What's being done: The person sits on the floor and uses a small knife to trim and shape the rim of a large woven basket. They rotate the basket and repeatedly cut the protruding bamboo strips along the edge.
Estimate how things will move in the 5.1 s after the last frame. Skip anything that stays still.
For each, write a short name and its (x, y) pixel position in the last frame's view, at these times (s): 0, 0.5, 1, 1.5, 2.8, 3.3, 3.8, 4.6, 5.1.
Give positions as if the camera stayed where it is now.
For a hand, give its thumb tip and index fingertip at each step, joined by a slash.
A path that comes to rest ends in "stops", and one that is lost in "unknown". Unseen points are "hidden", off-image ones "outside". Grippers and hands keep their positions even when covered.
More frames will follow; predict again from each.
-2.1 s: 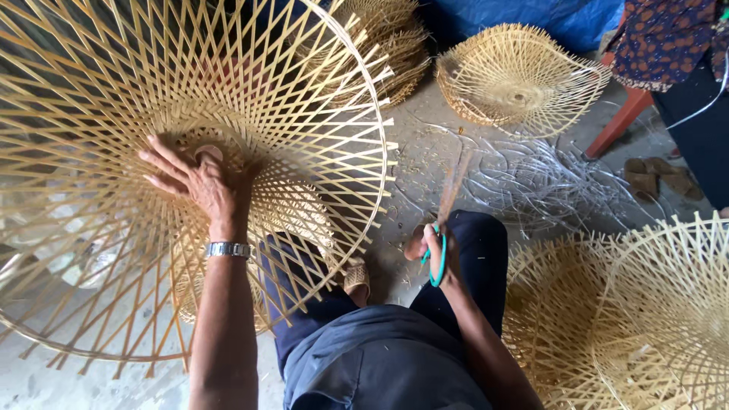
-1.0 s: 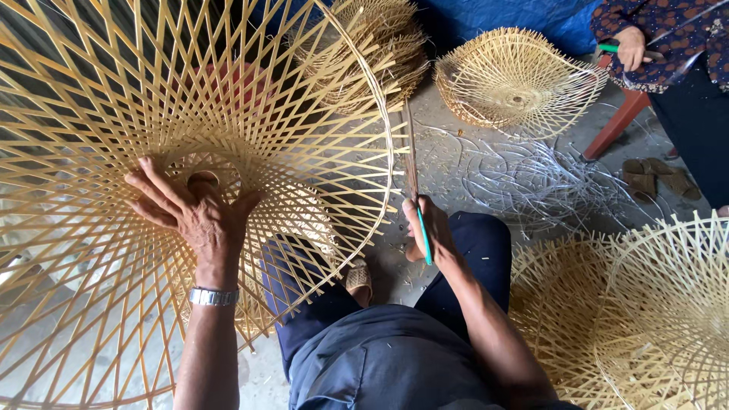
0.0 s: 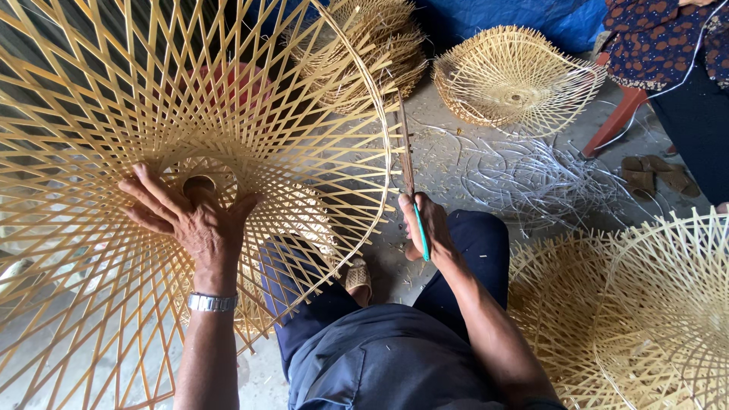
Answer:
large round woven bamboo basket: (197, 184) (197, 182) (198, 180) (201, 180) (205, 179) (203, 178) (207, 175) (189, 154) (200, 159)
long scissors with teal handles: (410, 186) (411, 186) (412, 187) (419, 162) (423, 169) (423, 174) (436, 194) (425, 211) (420, 181)
left hand: (261, 198)/(204, 193) (258, 199)/(202, 190) (259, 198)/(205, 185) (261, 197)/(210, 194) (264, 200)/(213, 199) (261, 199)/(211, 200) (276, 185)/(215, 174) (266, 174)/(187, 142) (277, 179)/(194, 147)
right hand: (401, 195)/(406, 211) (402, 198)/(412, 214) (405, 198)/(410, 213) (413, 175)/(418, 192) (414, 181)/(420, 198) (417, 192)/(420, 207) (402, 228)/(406, 217) (420, 225)/(416, 233) (413, 194)/(413, 203)

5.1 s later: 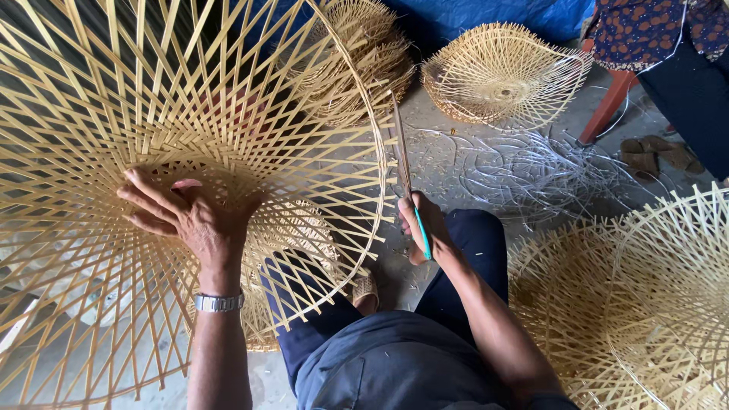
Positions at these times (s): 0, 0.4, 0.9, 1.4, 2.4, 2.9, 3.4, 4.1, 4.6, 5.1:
large round woven bamboo basket: (186, 187) (189, 188) (194, 187) (191, 186) (197, 186) (192, 194) (200, 201) (207, 205) stops
long scissors with teal handles: (408, 186) (408, 182) (410, 182) (409, 188) (413, 184) (429, 201) (416, 193) stops
left hand: (264, 198)/(178, 176) (271, 199)/(185, 172) (273, 206)/(193, 167) (268, 201)/(189, 181) (271, 215)/(203, 183) (257, 224)/(208, 194) (263, 235)/(220, 200) (268, 238)/(230, 208) stops
right hand: (401, 199)/(404, 207) (401, 194)/(404, 205) (404, 195)/(405, 208) (403, 200)/(408, 218) (406, 194)/(411, 212) (421, 211)/(422, 223) (410, 210)/(414, 203) (407, 202)/(411, 204) (406, 203)/(414, 210) (406, 205)/(416, 215)

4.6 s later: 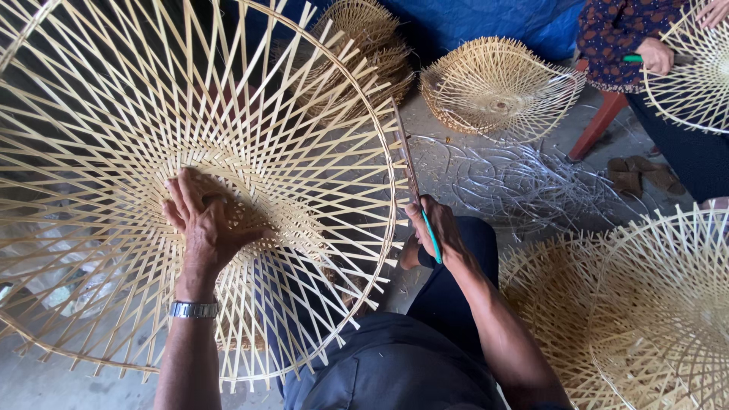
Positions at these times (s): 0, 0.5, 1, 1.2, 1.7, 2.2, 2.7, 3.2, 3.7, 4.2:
large round woven bamboo basket: (211, 199) (210, 201) (210, 204) (210, 208) (214, 208) (216, 206) (217, 206) (219, 207) (220, 210) (224, 213)
long scissors with teal handles: (416, 191) (415, 195) (414, 200) (412, 210) (419, 223) (412, 199) (411, 196) (412, 199) (414, 202) (415, 193)
left hand: (269, 236)/(231, 203) (266, 237)/(228, 206) (263, 242)/(223, 200) (268, 224)/(217, 197) (268, 219)/(234, 208) (271, 223)/(230, 210) (273, 226)/(235, 214) (272, 226)/(234, 214) (274, 229)/(235, 221) (278, 231)/(238, 221)
right hand: (409, 207)/(414, 214) (408, 208)/(416, 219) (407, 214)/(417, 228) (404, 223)/(417, 237) (414, 235)/(415, 243) (405, 212)/(410, 215) (403, 209)/(410, 212) (404, 211)/(415, 224) (406, 215)/(418, 222) (408, 205)/(416, 209)

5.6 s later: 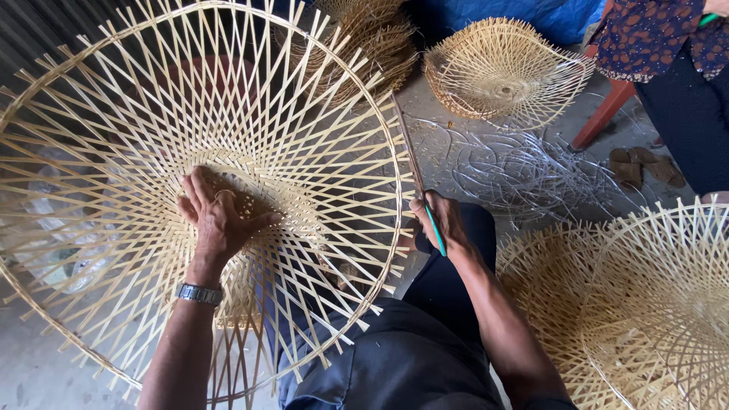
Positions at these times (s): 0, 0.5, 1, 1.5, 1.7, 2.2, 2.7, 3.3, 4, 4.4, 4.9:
large round woven bamboo basket: (223, 198) (223, 195) (222, 196) (218, 193) (221, 194) (222, 194) (220, 193) (206, 180) stops
long scissors with teal handles: (420, 187) (421, 179) (420, 179) (425, 186) (420, 181) (419, 174) (419, 170) (422, 194) (420, 179) stops
left hand: (275, 220)/(234, 209) (275, 223)/(233, 200) (273, 223)/(232, 201) (268, 227)/(233, 198) (272, 229)/(233, 190) (274, 228)/(232, 194) (271, 228)/(229, 187) (276, 191)/(225, 175) (276, 191)/(221, 167) (273, 189)/(224, 164) (271, 196)/(212, 166)
right hand: (413, 202)/(423, 211) (414, 194)/(421, 190) (413, 193)/(426, 200) (417, 202)/(424, 192) (411, 197)/(420, 189) (412, 188)/(420, 189) (411, 188)/(428, 197) (413, 210)/(422, 201) stops

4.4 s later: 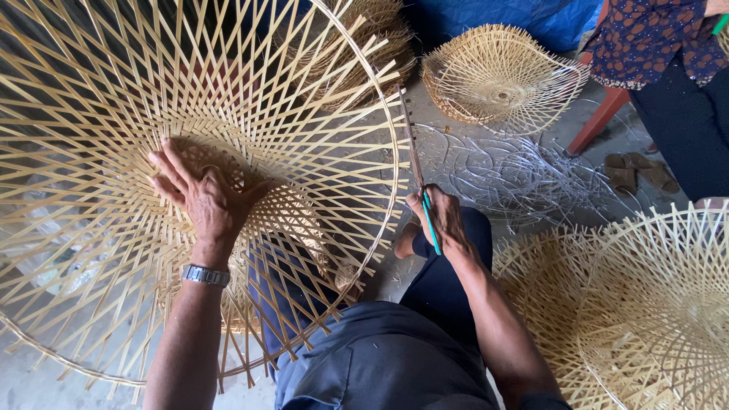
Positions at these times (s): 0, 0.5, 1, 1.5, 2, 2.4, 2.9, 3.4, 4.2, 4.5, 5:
large round woven bamboo basket: (208, 175) (207, 177) (210, 178) (210, 178) (207, 183) (208, 186) (210, 193) (207, 186) (206, 181) stops
long scissors with teal handles: (419, 182) (419, 184) (420, 173) (421, 176) (421, 179) (422, 173) (418, 186) (439, 202) (421, 171) (420, 170) (422, 189)
left hand: (274, 189)/(225, 163) (271, 195)/(213, 164) (276, 199)/(215, 167) (275, 199)/(212, 159) (272, 207)/(212, 150) (273, 213)/(212, 163) (272, 214)/(223, 182) (274, 194)/(206, 167) (272, 193)/(216, 178) (269, 194)/(213, 178) (265, 193)/(218, 187)
right hand: (409, 197)/(421, 199) (410, 199)/(420, 198) (413, 189)/(420, 189) (411, 189)/(428, 201) (412, 192)/(421, 194) (413, 186)/(423, 196) (407, 202)/(421, 208) (430, 215)/(429, 213) (411, 182)/(415, 191) (410, 183)/(421, 197) (406, 208)/(414, 196)

